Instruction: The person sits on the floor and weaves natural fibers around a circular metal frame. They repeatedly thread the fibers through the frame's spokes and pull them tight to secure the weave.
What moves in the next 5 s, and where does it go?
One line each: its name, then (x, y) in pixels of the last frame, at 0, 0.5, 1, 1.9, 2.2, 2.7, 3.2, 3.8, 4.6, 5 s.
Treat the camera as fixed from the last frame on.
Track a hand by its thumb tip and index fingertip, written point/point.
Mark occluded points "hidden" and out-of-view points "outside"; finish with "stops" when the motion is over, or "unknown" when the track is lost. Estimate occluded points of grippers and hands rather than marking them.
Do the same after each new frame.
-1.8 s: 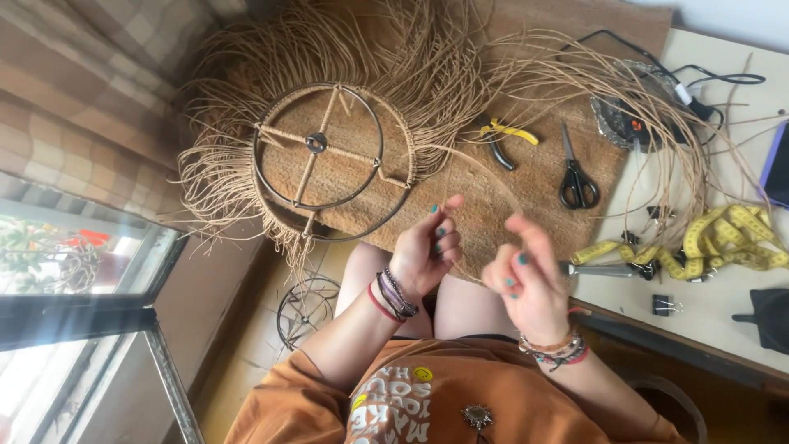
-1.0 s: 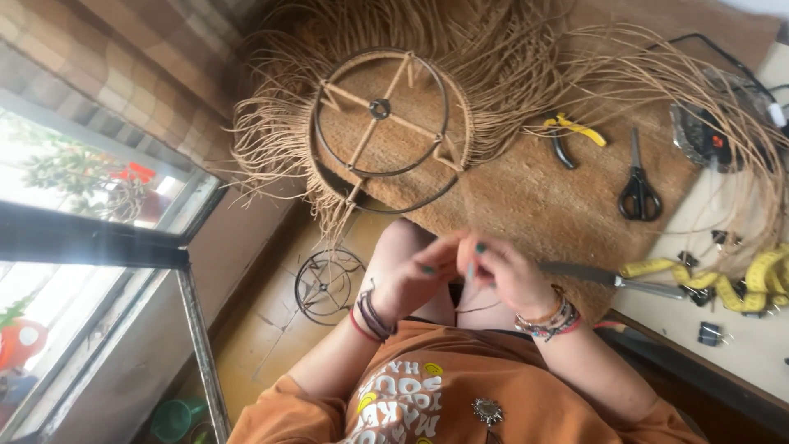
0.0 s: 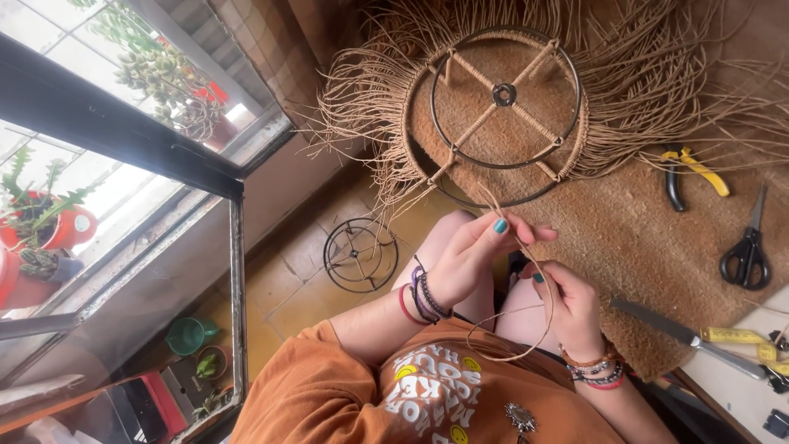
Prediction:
tan fiber strand: (546, 296) (533, 268) (512, 215) (490, 277) (453, 216) (480, 256) (470, 258) (462, 263) (472, 240) (457, 262)
left hand: (504, 220)/(536, 239) (503, 192)/(523, 222) (458, 107)/(474, 129) (500, 290)/(494, 291) (456, 226)/(468, 234) (457, 219)/(459, 197) (456, 234)/(466, 234) (474, 231)/(477, 231) (470, 225)/(468, 228) (465, 222)/(464, 228)
right hand: (537, 268)/(523, 275) (558, 268)/(539, 266) (565, 306)/(553, 323) (501, 279)/(501, 287) (497, 230)/(494, 213) (481, 259)/(473, 270) (471, 231)/(466, 239) (465, 242)/(461, 250) (474, 250)/(469, 266) (488, 302)/(450, 294)

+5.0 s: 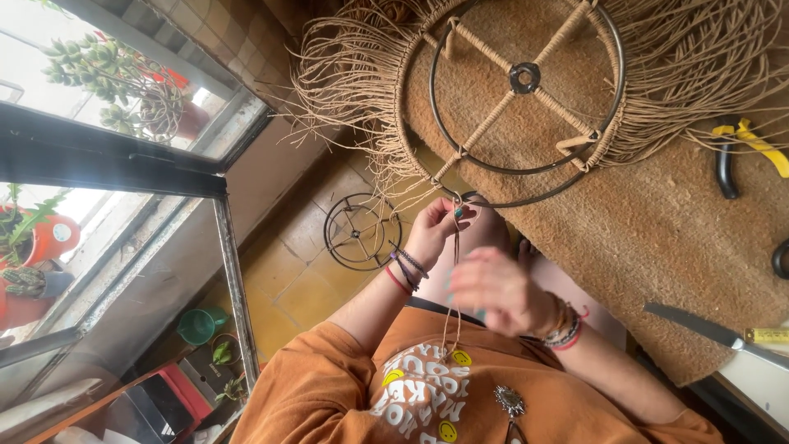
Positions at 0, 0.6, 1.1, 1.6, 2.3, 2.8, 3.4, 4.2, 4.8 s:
round metal frame with fiber fringe: (524, 78) (537, 83) (552, 86) (553, 89) (554, 98) (559, 99) (556, 97) (511, 63) (511, 63)
tan fiber strand: (456, 253) (441, 228) (463, 232) (453, 236) (435, 219) (454, 222) (446, 213) (464, 191) hidden
left hand: (463, 209)/(462, 213) (435, 238)/(450, 234) (459, 248)/(475, 251) (444, 252)/(460, 257) (420, 227)/(431, 231) (447, 233)/(463, 245) (440, 219)/(452, 229) (492, 215)/(496, 206) (657, 236)/(660, 233)
right hand: (491, 319)/(449, 307) (473, 210)/(474, 200) (487, 209)/(478, 200) (460, 211)/(480, 209) (472, 216)/(473, 205) (472, 213)/(472, 199) (463, 213)/(466, 205) (583, 219)/(583, 200) (705, 138)/(701, 142)

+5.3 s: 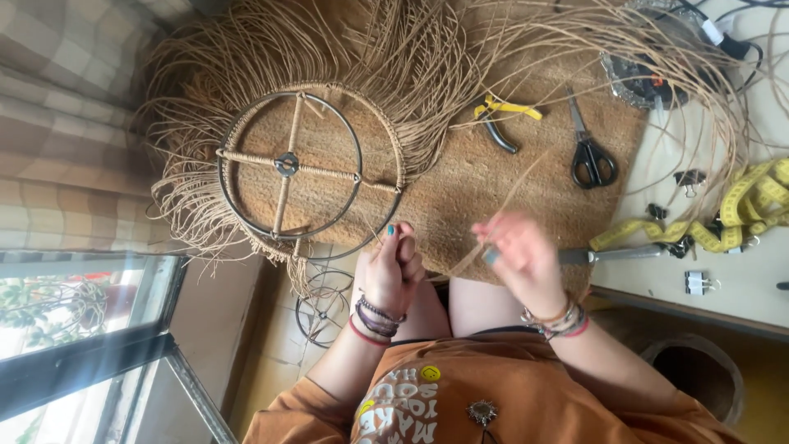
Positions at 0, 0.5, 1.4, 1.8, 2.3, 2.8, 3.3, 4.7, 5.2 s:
tan fiber strand: (475, 253) (445, 368) (393, 356) (392, 362) (360, 265) (345, 265) (341, 304) (385, 312) (389, 312)
left hand: (393, 228)/(411, 230) (357, 269)/(374, 273) (350, 266)/(369, 249) (343, 265)/(365, 252) (294, 239)/(310, 235) (248, 213)/(250, 210) (244, 267)/(261, 261) (354, 266)/(359, 260) (367, 275)/(371, 272)
right hand: (485, 253)/(494, 236) (472, 241)/(458, 249) (433, 312)/(449, 328) (433, 305)/(448, 326) (440, 283)/(424, 294) (430, 305)/(428, 314) (438, 297)/(443, 313) (365, 288)/(367, 302) (367, 281)/(373, 288)

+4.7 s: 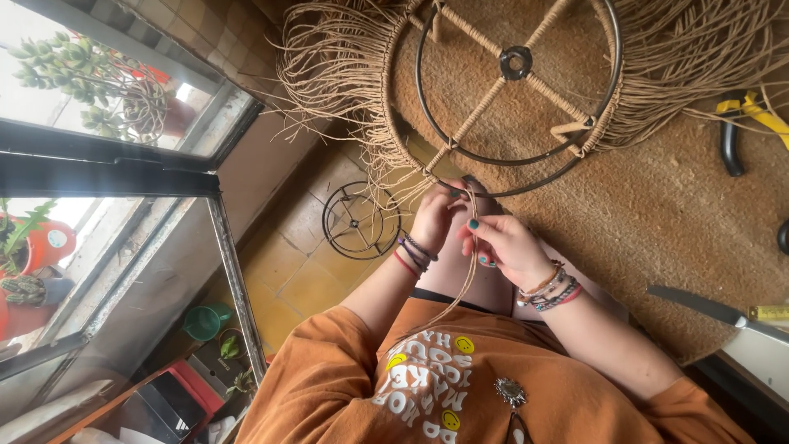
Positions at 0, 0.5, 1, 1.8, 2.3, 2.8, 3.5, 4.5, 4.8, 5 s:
round metal frame with fiber fringe: (515, 63) (515, 63) (515, 63) (515, 63) (525, 76) (539, 86) (542, 88) (531, 86) stops
tan fiber strand: (473, 253) (475, 254) (441, 249) (461, 259) (435, 223) (451, 229) (451, 226) (438, 223) (424, 232) (425, 224)
left hand: (459, 192)/(467, 189) (476, 209)/(479, 207) (471, 204)/(470, 206) (450, 199)/(454, 200) (430, 228)/(444, 231) (443, 240)/(460, 241) (444, 238)/(461, 243) (437, 227)/(455, 231) (431, 219)/(444, 225) (432, 211)/(444, 219)
right hand: (468, 221)/(460, 235) (466, 214)/(464, 223) (478, 217)/(472, 209) (498, 284)/(471, 292) (475, 206)/(471, 199) (456, 221)/(469, 206) (469, 213)/(470, 203) (446, 208)/(469, 212) (455, 207)/(463, 211) (460, 205)/(455, 201)

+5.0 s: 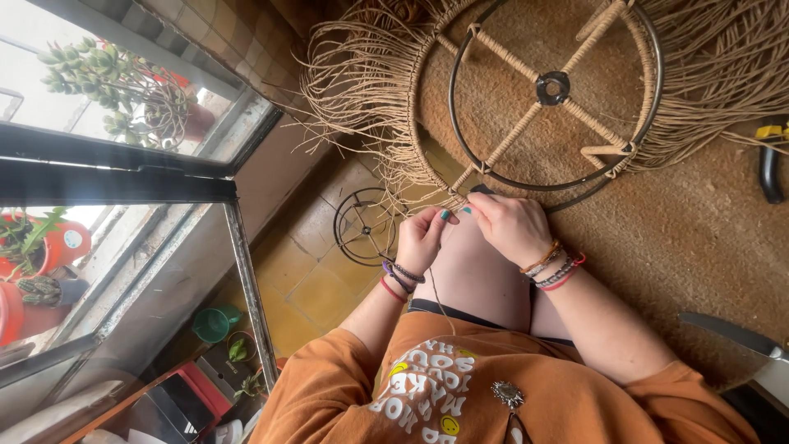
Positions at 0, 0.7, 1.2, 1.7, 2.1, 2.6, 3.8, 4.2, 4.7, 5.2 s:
tan fiber strand: (439, 224) (472, 212) hidden hidden hidden hidden hidden hidden hidden hidden
tan fiber strand: hidden hidden (680, 229) (636, 267) (632, 295) (600, 270) (491, 235) (486, 248) (513, 309) (471, 233)
left hand: (445, 212)/(457, 220) (551, 235)/(552, 232) (624, 243)/(648, 244) (605, 239)/(607, 276) (509, 275)/(500, 284) (550, 241)/(583, 252) (408, 115)/(429, 141) (375, 125)/(396, 142) (510, 321)/(504, 296) (472, 245)/(479, 248)
right hand: (475, 207)/(469, 203) (752, 206)/(780, 177) (683, 239)/(678, 229) (710, 299)/(697, 241) outside (608, 311)/(590, 307) (551, 314)/(541, 316) (550, 314)/(548, 335) (527, 310)/(523, 315) (479, 268)/(472, 253)

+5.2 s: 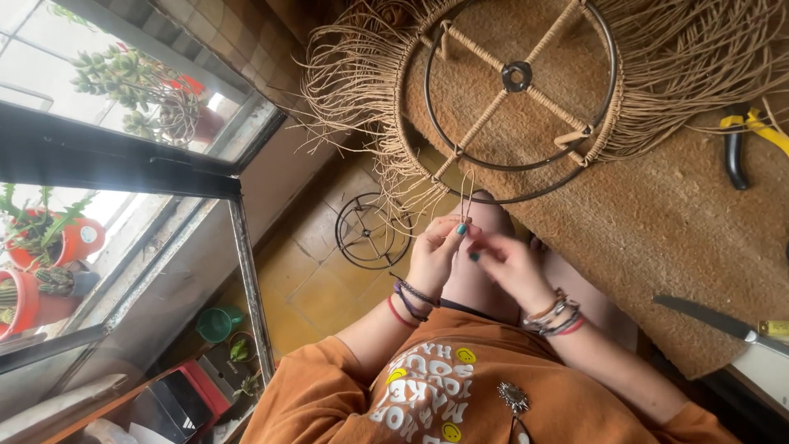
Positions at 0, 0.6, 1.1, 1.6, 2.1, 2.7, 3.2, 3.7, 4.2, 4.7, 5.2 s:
round metal frame with fiber fringe: (515, 76) (515, 76) (515, 76) (515, 76) (515, 76) (515, 76) (513, 81) (534, 86) (529, 98) (534, 98) (544, 88)
tan fiber strand: (465, 217) (481, 248) (467, 251) (473, 258) (452, 247) (477, 244) (442, 237) (442, 231) (444, 240) (443, 235) (418, 227)
left hand: (464, 226)/(472, 230) (473, 204)/(466, 177) (476, 211)/(486, 216) (486, 215)/(483, 218) (479, 212)/(478, 216) (472, 205)/(473, 211) (447, 216)/(454, 219) (433, 245)/(449, 249) (432, 258)/(448, 258) (435, 247)/(451, 252) (421, 224)/(431, 226)
right hand: (473, 251)/(466, 237) (482, 254)/(475, 264) (475, 228)/(469, 235) (482, 230)/(480, 232) (465, 225)/(461, 211) (472, 327)/(452, 321) (473, 209)/(476, 205) (474, 214)/(474, 208) (453, 215)/(479, 219) (465, 215)/(470, 202) (453, 207)/(470, 207)

